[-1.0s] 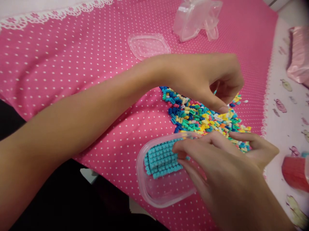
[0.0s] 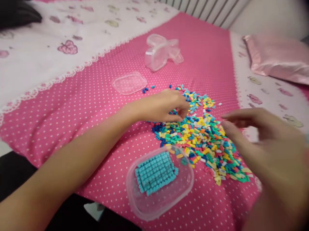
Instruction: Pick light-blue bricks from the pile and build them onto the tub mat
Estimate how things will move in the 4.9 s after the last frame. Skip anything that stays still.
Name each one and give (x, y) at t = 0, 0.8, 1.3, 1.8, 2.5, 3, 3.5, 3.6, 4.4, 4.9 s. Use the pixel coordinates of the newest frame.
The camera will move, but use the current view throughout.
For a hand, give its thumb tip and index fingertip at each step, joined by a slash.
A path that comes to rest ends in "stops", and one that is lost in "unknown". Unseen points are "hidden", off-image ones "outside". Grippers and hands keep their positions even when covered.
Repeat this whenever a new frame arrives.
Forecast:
light-blue brick: hidden hidden hidden hidden (192, 123) (191, 123) (176, 162) (171, 173) stops
left hand: (183, 121)/(181, 121) (181, 121)/(182, 120) (180, 119)/(178, 121) (178, 122)/(179, 122) (185, 121)/(189, 123) (188, 124)/(186, 126) (184, 122)/(183, 125) (183, 121)/(182, 125) stops

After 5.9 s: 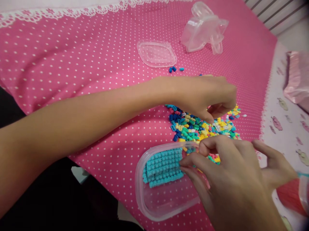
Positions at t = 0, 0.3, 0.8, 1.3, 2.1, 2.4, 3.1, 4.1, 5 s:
left hand: (211, 119)/(209, 122) (211, 117)/(209, 122) (209, 116)/(209, 120) (203, 96)/(200, 97) (200, 98)/(207, 96) (204, 98)/(200, 96) (205, 101)/(206, 94) (210, 92)/(213, 95) (210, 89)/(217, 94)
right hand: (197, 160)/(189, 164) (195, 157)/(188, 163) (195, 157)/(188, 164) (251, 135)/(281, 111) (210, 119)/(208, 112) (217, 113)/(210, 115) (211, 112)/(208, 111) (167, 174)/(165, 181) (169, 168)/(160, 182)

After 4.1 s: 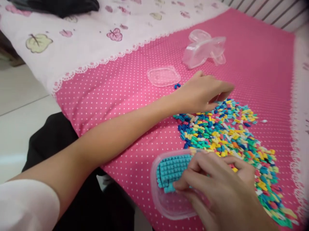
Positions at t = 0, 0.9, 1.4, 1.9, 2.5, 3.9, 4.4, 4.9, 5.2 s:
light-blue brick: hidden (219, 101) (219, 100) (219, 100) (219, 101) (235, 132) (204, 161) (177, 186) (175, 188)
left hand: (215, 102)/(220, 103) (215, 99)/(224, 103) (216, 98)/(223, 102) (214, 98)/(223, 103) (214, 98)/(223, 104) (235, 137)/(234, 135) (227, 133)/(227, 126) (234, 132)/(230, 122) (234, 133)/(230, 122)
right hand: (181, 179)/(180, 185) (182, 173)/(175, 186) (174, 177)/(172, 184) (178, 172)/(175, 184) (176, 178)/(172, 185) (233, 136)/(231, 130) unknown

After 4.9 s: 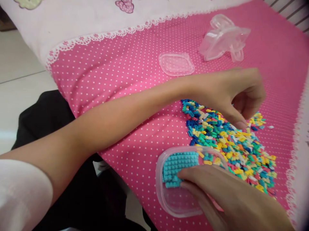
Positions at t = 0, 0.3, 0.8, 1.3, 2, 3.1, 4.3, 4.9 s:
light-blue brick: (179, 180) (176, 182) (175, 182) (175, 183) (167, 184) hidden hidden hidden
left hand: (252, 133)/(246, 122) (253, 134)/(246, 122) (243, 130)/(246, 121) (249, 132)/(246, 123) (250, 131)/(245, 122) (228, 118)/(227, 120) (224, 111)/(225, 113) (227, 111)/(222, 114)
right hand: (192, 184)/(179, 180) (191, 182)/(179, 184) (185, 180)/(179, 181) (185, 179)/(180, 182) (183, 175)/(176, 182) unknown

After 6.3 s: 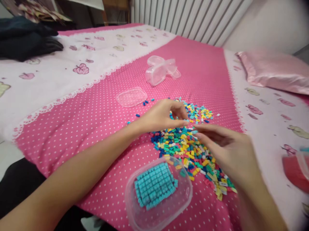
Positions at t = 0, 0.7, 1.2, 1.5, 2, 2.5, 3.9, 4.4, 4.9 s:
light-blue brick: (195, 132) (158, 197) (158, 197) (157, 196) (157, 195) hidden hidden hidden hidden
light-blue brick: (187, 121) (189, 123) (190, 123) (190, 123) (189, 123) (193, 143) (168, 193) (167, 195) (165, 195)
left hand: (191, 126)/(186, 123) (189, 126)/(188, 125) (189, 125)/(188, 125) (189, 125)/(187, 125) (188, 126)/(186, 125) (191, 143)/(190, 141) (185, 160)/(177, 145) (184, 157)/(178, 145) (184, 157)/(178, 145)
right hand: (195, 136)/(193, 131) (163, 191)/(165, 207) (169, 185)/(164, 203) (170, 183)/(165, 201) (168, 185)/(165, 201) unknown

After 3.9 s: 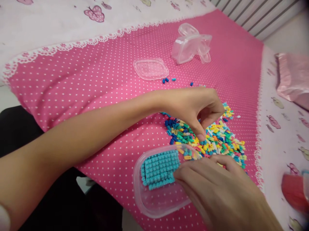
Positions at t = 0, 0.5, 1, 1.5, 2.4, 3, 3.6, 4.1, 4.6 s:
light-blue brick: (174, 176) (171, 178) (170, 177) (164, 178) (157, 178) (153, 182) hidden hidden hidden
left hand: (206, 149)/(200, 132) (204, 146)/(201, 132) (204, 146)/(201, 132) (204, 142)/(203, 134) (201, 140)/(203, 133) (206, 141)/(202, 132) (198, 108)/(198, 111) (193, 102)/(195, 103) (195, 104)/(194, 98)
right hand: (187, 175)/(178, 185) (181, 177)/(175, 186) (183, 170)/(174, 183) (174, 171)/(169, 184) (167, 168)/(163, 181) (164, 169)/(160, 185) (229, 123)/(220, 118) (209, 118)/(202, 114) (210, 118)/(204, 103)

